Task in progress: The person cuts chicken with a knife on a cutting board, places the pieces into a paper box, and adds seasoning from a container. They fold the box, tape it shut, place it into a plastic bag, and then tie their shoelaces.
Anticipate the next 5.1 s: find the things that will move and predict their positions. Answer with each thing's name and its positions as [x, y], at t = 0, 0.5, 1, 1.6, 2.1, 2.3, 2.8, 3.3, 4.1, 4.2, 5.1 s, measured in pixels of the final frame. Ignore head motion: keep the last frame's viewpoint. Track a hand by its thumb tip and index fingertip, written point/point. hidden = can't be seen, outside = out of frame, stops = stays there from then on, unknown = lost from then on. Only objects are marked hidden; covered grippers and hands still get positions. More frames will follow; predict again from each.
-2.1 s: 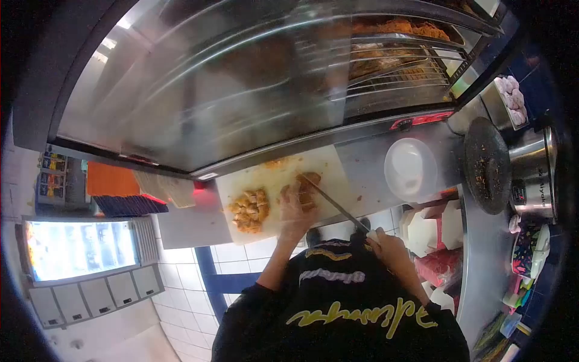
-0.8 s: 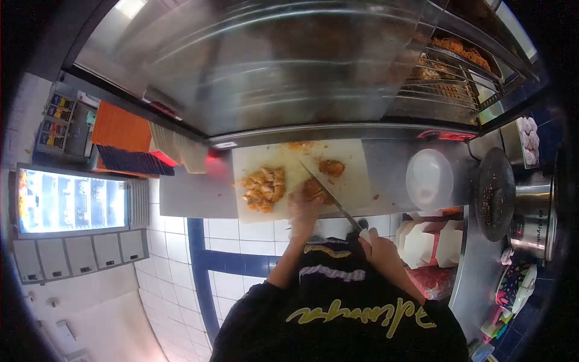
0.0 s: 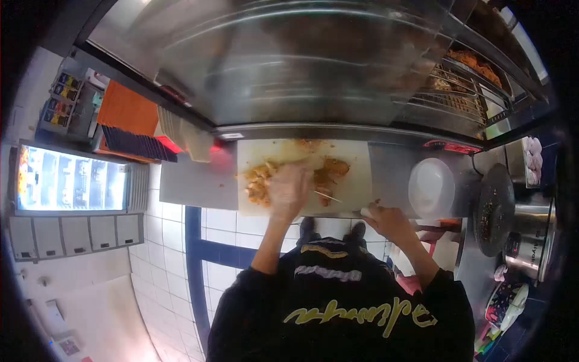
large white-handled knife: [339, 202] [340, 201] [340, 201] [355, 206] [351, 212] [354, 208] [343, 206] [335, 194] [334, 194] [333, 194] [326, 207]
left hand: [304, 173]/[302, 165] [315, 173]/[308, 162] [323, 174]/[312, 165] [321, 194]/[302, 170] [309, 175]/[312, 162] [316, 172]/[314, 163] [325, 202]/[322, 168] [321, 200]/[317, 170] [312, 189]/[314, 174] [312, 188]/[315, 173] [340, 161]/[340, 149]
right hand: [364, 218]/[370, 208] [367, 217]/[372, 206] [368, 219]/[373, 205] [382, 235]/[391, 225] [370, 258]/[379, 254] [369, 249]/[379, 246] [348, 249]/[358, 250] [337, 238]/[347, 238] [338, 242]/[349, 238] [337, 244]/[349, 240] [325, 243]/[340, 241]

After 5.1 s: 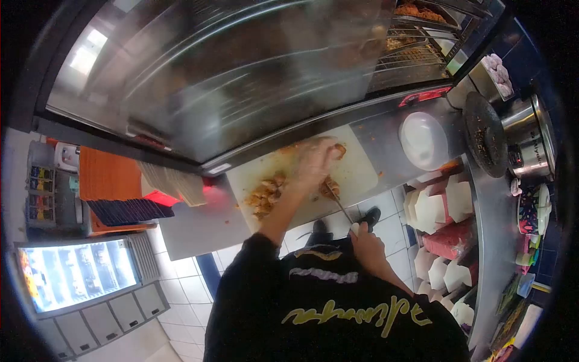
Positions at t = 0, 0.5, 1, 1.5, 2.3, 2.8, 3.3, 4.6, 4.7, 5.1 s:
large white-handled knife: [337, 200] [332, 207] [327, 200] [319, 190] [391, 183] [356, 164] [313, 151] [304, 149] stops
small fried chicken piece: [337, 151] [337, 151] [337, 151] [337, 151] [345, 146] outside hidden hidden hidden hidden
left hand: [333, 150]/[329, 140] [335, 150]/[328, 142] [328, 162]/[306, 146] [335, 200]/[313, 166] [347, 153]/[346, 140] outside [355, 187]/[336, 158] [282, 183]/[266, 187] [293, 190]/[274, 190] unknown
right hand: [351, 233]/[364, 226] [353, 232]/[359, 230] [349, 230]/[359, 224] [350, 226]/[361, 223] [438, 212]/[441, 207] [416, 163]/[417, 153] [374, 149]/[368, 136] unknown

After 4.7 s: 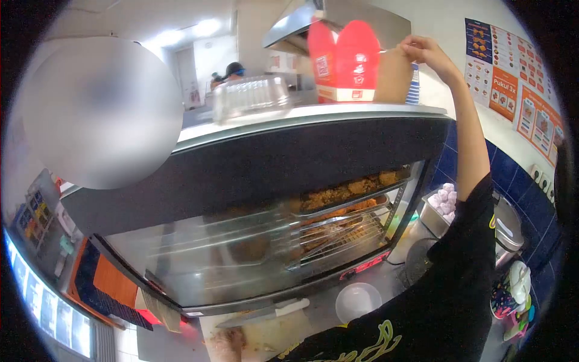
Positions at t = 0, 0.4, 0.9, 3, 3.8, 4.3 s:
brown paper takeaway box: [394, 76] [388, 77] [398, 78] [322, 324] [293, 331] [285, 329]
left hand: [243, 338]/[230, 336] [358, 207]/[370, 191] [405, 54]/[399, 45] [229, 356]/[231, 333] [239, 354]/[233, 332] [241, 346]/[237, 331]
right hand: [403, 47]/[400, 46] [402, 52]/[399, 51] [409, 54]/[405, 49] [349, 330]/[355, 326] [307, 337]/[309, 333] [294, 338]/[292, 336]

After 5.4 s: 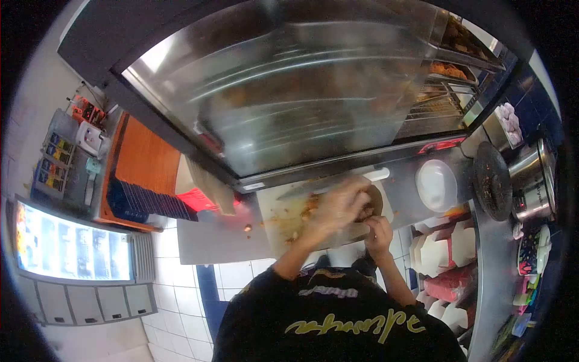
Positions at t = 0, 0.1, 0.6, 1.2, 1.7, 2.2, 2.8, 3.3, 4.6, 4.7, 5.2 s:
left hand: [364, 206]/[361, 180] [338, 205]/[333, 180] [329, 218]/[327, 204] [373, 203]/[371, 189] [304, 235]/[304, 220] [350, 220]/[347, 202] [343, 229]/[335, 217] [337, 210]/[331, 201] [291, 196]/[331, 188] [287, 203]/[328, 194] [248, 238]/[308, 220]
right hand: [372, 223]/[369, 222] [373, 223]/[369, 222] [375, 226]/[370, 222] [375, 227]/[370, 224] [374, 226]/[369, 222] [373, 224]/[370, 224] [374, 226]/[370, 224] [373, 226]/[368, 226] [355, 207]/[355, 199] [343, 206]/[344, 200] [332, 201]/[332, 198]

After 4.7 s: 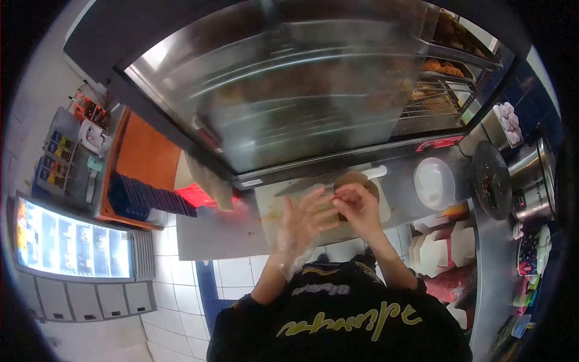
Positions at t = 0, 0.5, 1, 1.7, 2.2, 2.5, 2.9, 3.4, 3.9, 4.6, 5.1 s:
sliding glass door of food warmer: [286, 86] [286, 86] [286, 86] [286, 86] [286, 86] [286, 86] [286, 86] [286, 86] [286, 86] [286, 88] [389, 64]
left hand: [281, 196]/[323, 188] [242, 229]/[302, 213] [212, 255]/[266, 215] [224, 270]/[276, 239] [234, 313]/[235, 280] outside/[203, 350] outside/[220, 335] [256, 255]/[268, 237] [283, 219]/[295, 210] [249, 221]/[253, 216] [255, 220]/[246, 201]
right hand: [337, 201]/[338, 195] [326, 195]/[326, 193] [294, 226]/[298, 208] [291, 213]/[289, 206] [224, 274]/[220, 267] [211, 317]/[199, 308] [209, 256]/[206, 250] [389, 160]/[380, 152] [373, 183]/[367, 175] [349, 110]/[339, 91] [427, 88]/[436, 65]

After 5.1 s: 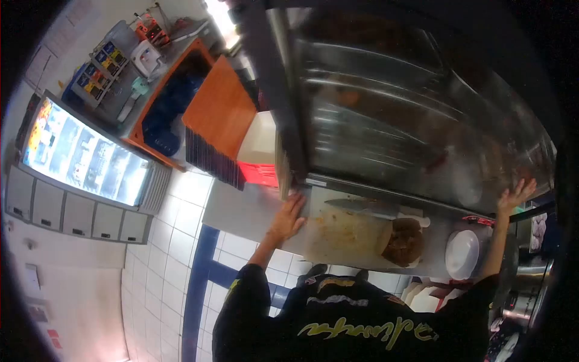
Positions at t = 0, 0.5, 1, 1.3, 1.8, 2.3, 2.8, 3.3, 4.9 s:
brown paper takeaway box: [403, 243] [403, 243] [403, 243] [403, 243] [403, 243] [401, 241] [403, 245] outside hidden
pile of chopped fried chicken: [404, 243] [404, 243] [404, 243] [404, 243] [404, 243] [401, 242] [403, 245] outside hidden
sliding glass door of food warmer: [489, 145] [519, 177] [519, 177] [519, 177] [519, 177] [519, 177] [519, 177] [519, 177] hidden
left hand: [303, 219]/[302, 198] [306, 216]/[306, 193] [282, 251]/[291, 239] [312, 207]/[307, 189] [309, 207]/[309, 193] [284, 273]/[292, 266] [311, 242]/[307, 222] outside unknown
right hand: [507, 187]/[523, 176] [500, 236]/[516, 225] [421, 291]/[436, 285] [453, 251]/[461, 245] [466, 223]/[475, 222] [420, 248]/[425, 243] [416, 264]/[415, 260] outside outside

